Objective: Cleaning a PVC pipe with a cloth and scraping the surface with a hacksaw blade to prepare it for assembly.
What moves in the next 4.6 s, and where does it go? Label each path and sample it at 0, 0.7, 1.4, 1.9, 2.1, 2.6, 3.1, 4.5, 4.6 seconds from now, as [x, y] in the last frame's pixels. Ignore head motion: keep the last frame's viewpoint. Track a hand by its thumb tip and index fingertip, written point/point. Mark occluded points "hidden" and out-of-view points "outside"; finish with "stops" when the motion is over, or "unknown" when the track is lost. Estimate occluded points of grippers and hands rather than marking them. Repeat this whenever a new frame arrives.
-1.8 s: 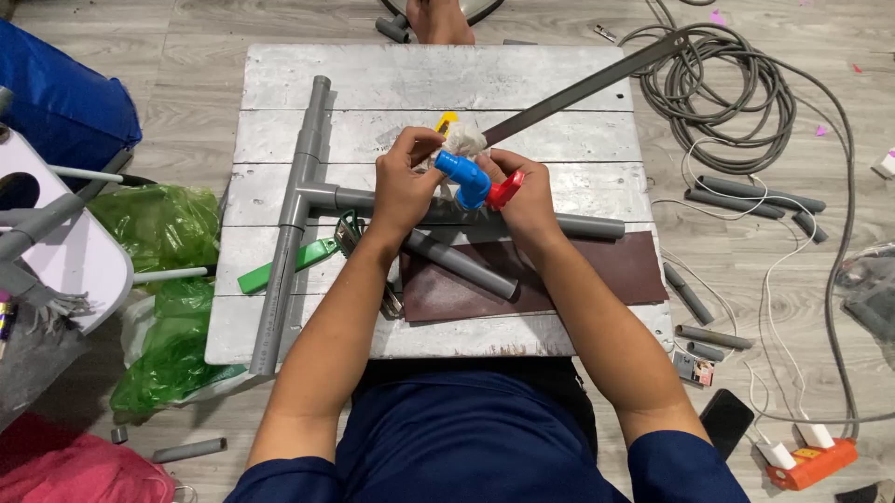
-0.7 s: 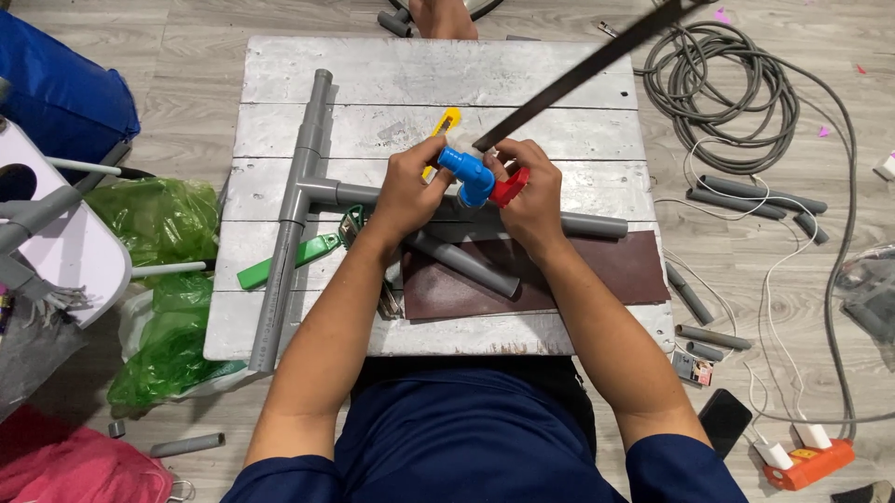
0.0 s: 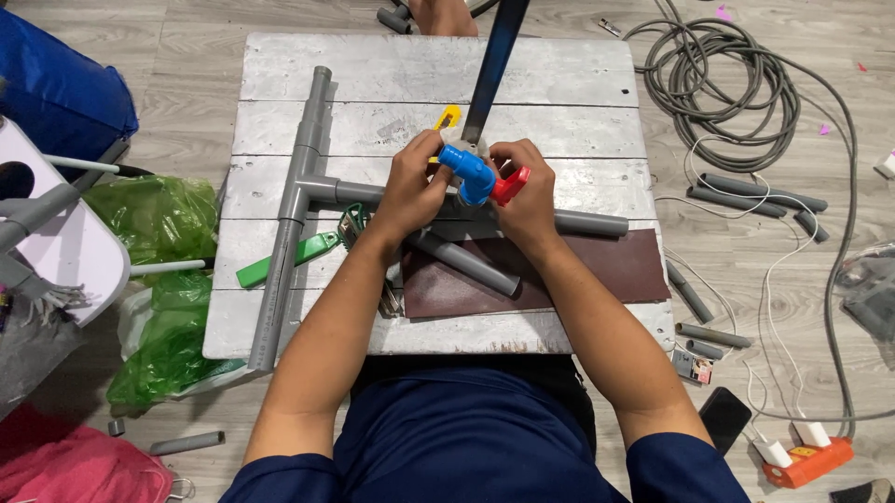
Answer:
hacksaw blade: [495, 59] [473, 60] [500, 65] [594, 50] [591, 51] [541, 56] [482, 56] [541, 164] [526, 141]
white cloth: [464, 144] [458, 137] [492, 140] [544, 119] [549, 119] [534, 128] [522, 141] [506, 172] [504, 174]
gray PVC pipe assembly with blue and red tap: [361, 194] [361, 194] [361, 194] [358, 194] [359, 193] [363, 181] [361, 174] [369, 172] [369, 173]
left hand: [454, 161]/[458, 145] [454, 155]/[457, 141] [462, 173]/[475, 128] [460, 197]/[470, 180] [480, 225]/[477, 196] [465, 197]/[472, 170] [464, 183]/[463, 145] [491, 190]/[488, 172] [490, 190]/[485, 174]
right hand: [480, 163]/[487, 147] [471, 178]/[474, 143] [488, 154]/[487, 138] [537, 128]/[539, 115] [543, 127]/[546, 115] [525, 140]/[534, 124] [515, 145]/[518, 137] [493, 188]/[510, 178] [495, 187]/[509, 173]

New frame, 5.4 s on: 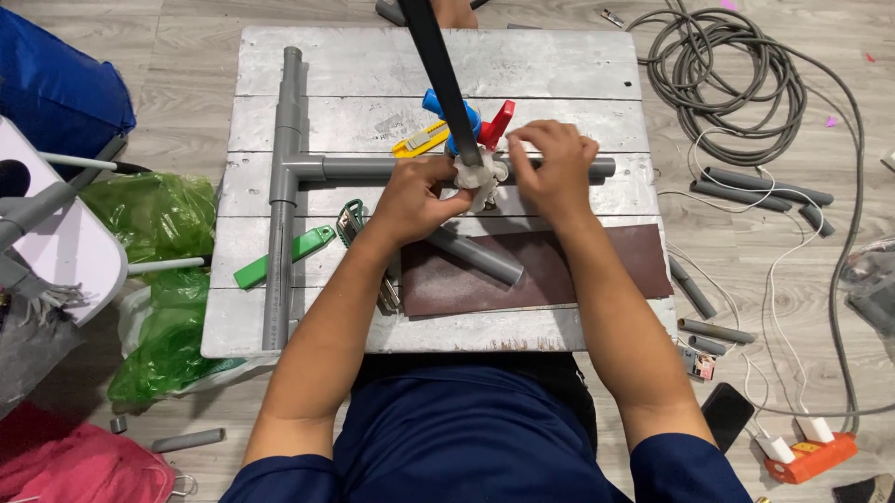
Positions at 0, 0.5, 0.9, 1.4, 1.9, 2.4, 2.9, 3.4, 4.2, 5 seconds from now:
hacksaw blade: [442, 70] [444, 72] [447, 69] [431, 73] [447, 71] [423, 75] [468, 74] [452, 85] [562, 70] [664, 74]
white cloth: [478, 177] [479, 176] [490, 173] [482, 176] [478, 175] [480, 173] [480, 174] [490, 186] [527, 167] [557, 161]
right hand: [511, 142]/[509, 140] [501, 156]/[493, 145] [545, 156]/[542, 153] [502, 172]/[502, 169] [486, 194]/[490, 182] [492, 178]/[489, 154] [483, 200]/[485, 176] [480, 200]/[484, 179] [509, 192]/[500, 179] [523, 155]/[524, 172]

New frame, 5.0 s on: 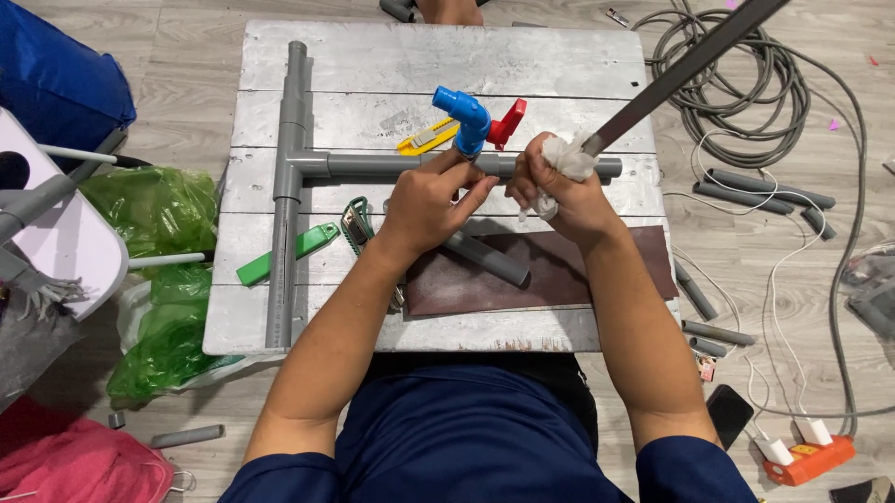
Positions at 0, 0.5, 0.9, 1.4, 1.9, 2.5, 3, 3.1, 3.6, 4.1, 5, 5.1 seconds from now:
hacksaw blade: [675, 74] [671, 77] [650, 76] [656, 74] [685, 79] [666, 75] [678, 74] [683, 74] [684, 79] [734, 109] [469, 199] [458, 178]
white cloth: [565, 161] [573, 172] [569, 164] [572, 159] [596, 156] [592, 153] [583, 152] [580, 155] [586, 155] [601, 157] [554, 175] [553, 171]
right hand: [530, 154]/[531, 171] [568, 137]/[557, 187] [540, 157]/[533, 175] [529, 169]/[552, 183] [544, 162]/[579, 184] [545, 157]/[576, 182] [545, 136]/[538, 150] [542, 135]/[527, 160] [525, 176]/[545, 178] [547, 150]/[581, 183] [547, 176]/[558, 187] [552, 176]/[560, 185]

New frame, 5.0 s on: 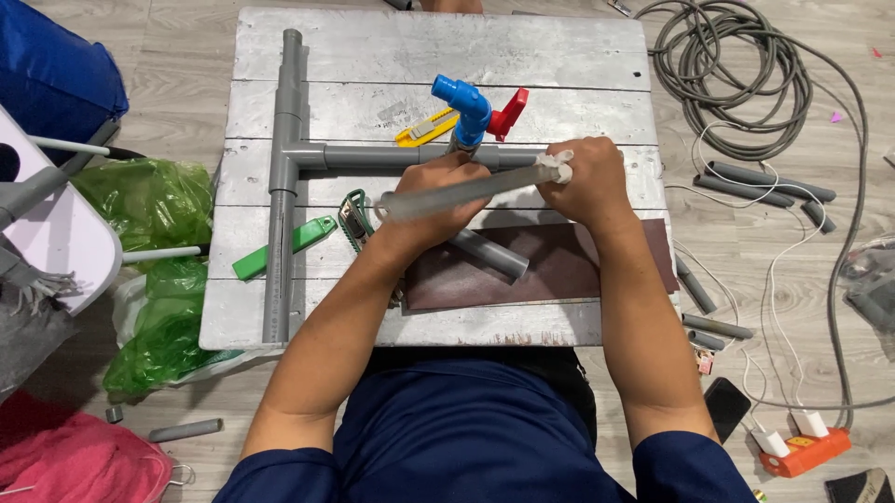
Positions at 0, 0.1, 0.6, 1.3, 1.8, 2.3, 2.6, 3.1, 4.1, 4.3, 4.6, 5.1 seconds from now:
hacksaw blade: [468, 191] [458, 171] [454, 138] [476, 136] [573, 67] [587, 68] [591, 71] [560, 79] [467, 199] [463, 209] [477, 214] [457, 205]
white cloth: [555, 168] [554, 163] [554, 156] [559, 158] [572, 144] [582, 142] [587, 139] [584, 144] [550, 172] [543, 179] stops
left hand: [496, 188]/[485, 182] [501, 182]/[487, 186] [499, 177]/[483, 188] [482, 165]/[470, 174] [481, 165]/[470, 171] [481, 165]/[469, 170] [481, 164]/[469, 169] [478, 154]/[463, 165] [488, 165]/[467, 162] [495, 177]/[470, 169] [496, 193]/[462, 185] [487, 189]/[459, 191]
right hand: [548, 169]/[559, 180] [552, 168]/[561, 178] [546, 163]/[556, 174] [535, 165]/[556, 185] [543, 152]/[564, 175] [553, 148]/[572, 173] [563, 143]/[579, 172] [563, 142]/[577, 175] [538, 174]/[557, 186] [535, 180]/[552, 188] [525, 185]/[548, 196] [527, 185]/[546, 191]

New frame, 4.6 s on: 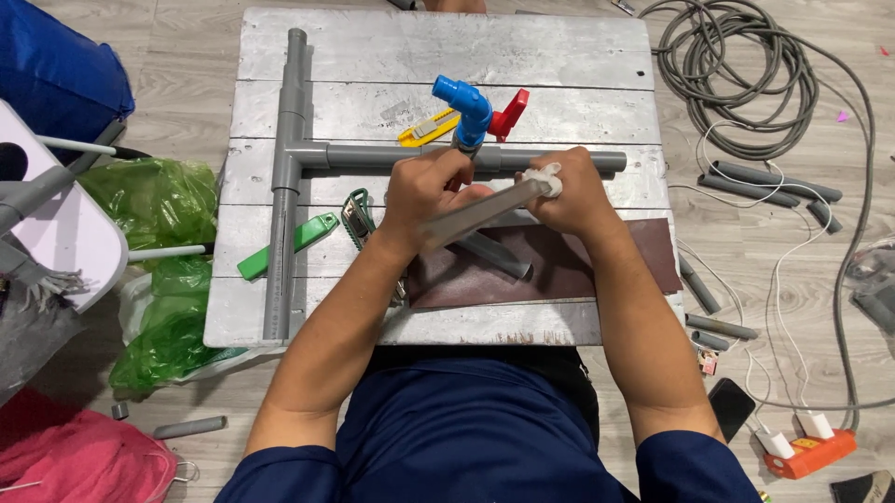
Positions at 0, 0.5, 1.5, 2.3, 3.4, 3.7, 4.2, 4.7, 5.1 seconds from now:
hacksaw blade: [480, 212] [459, 204] [447, 199] [491, 194] [566, 51] [567, 47] [570, 47] [591, 45] [580, 48]
white cloth: [543, 180] [539, 178] [536, 175] [546, 180] [549, 132] [550, 128] [552, 128] [557, 123] [550, 130]
left hand: [497, 191]/[464, 183] [489, 188]/[461, 190] [489, 188]/[453, 190] [494, 185]/[451, 189] [488, 166]/[460, 191] stops
right hand: [527, 184]/[550, 195] [529, 184]/[549, 190] [525, 181]/[543, 191] [524, 184]/[549, 200] [539, 154]/[527, 114] [538, 150]/[525, 117] [537, 151]/[521, 119] [545, 146]/[537, 96] [536, 146]/[518, 112]

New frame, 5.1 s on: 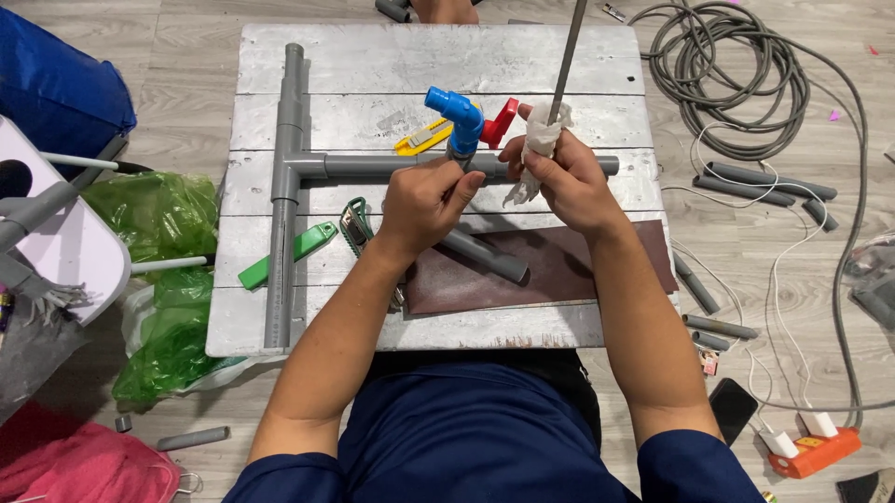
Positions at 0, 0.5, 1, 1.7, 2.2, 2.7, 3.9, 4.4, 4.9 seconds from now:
hacksaw blade: [568, 59] [574, 56] [491, 73] [641, 57] [681, 72] [749, 103] [658, 75] [657, 75] [643, 63]
white cloth: [541, 138] [552, 135] [549, 148] [577, 141] [595, 145] [610, 154] [580, 160] [586, 158] [571, 146]
left hand: [481, 172]/[457, 196] [482, 172]/[458, 197] [484, 172]/[456, 196] [483, 174]/[457, 198] [482, 173]/[459, 197] [483, 173]/[460, 196] [503, 206]/[494, 203] [504, 209]/[480, 204] [503, 201]/[485, 204]
right hand: [527, 154]/[510, 121] [529, 142]/[539, 110] [515, 153]/[534, 137] [564, 127]/[542, 142] [553, 138]/[569, 156] [550, 151]/[588, 175] [532, 178]/[561, 183] [535, 159]/[560, 178] [567, 129]/[558, 148]

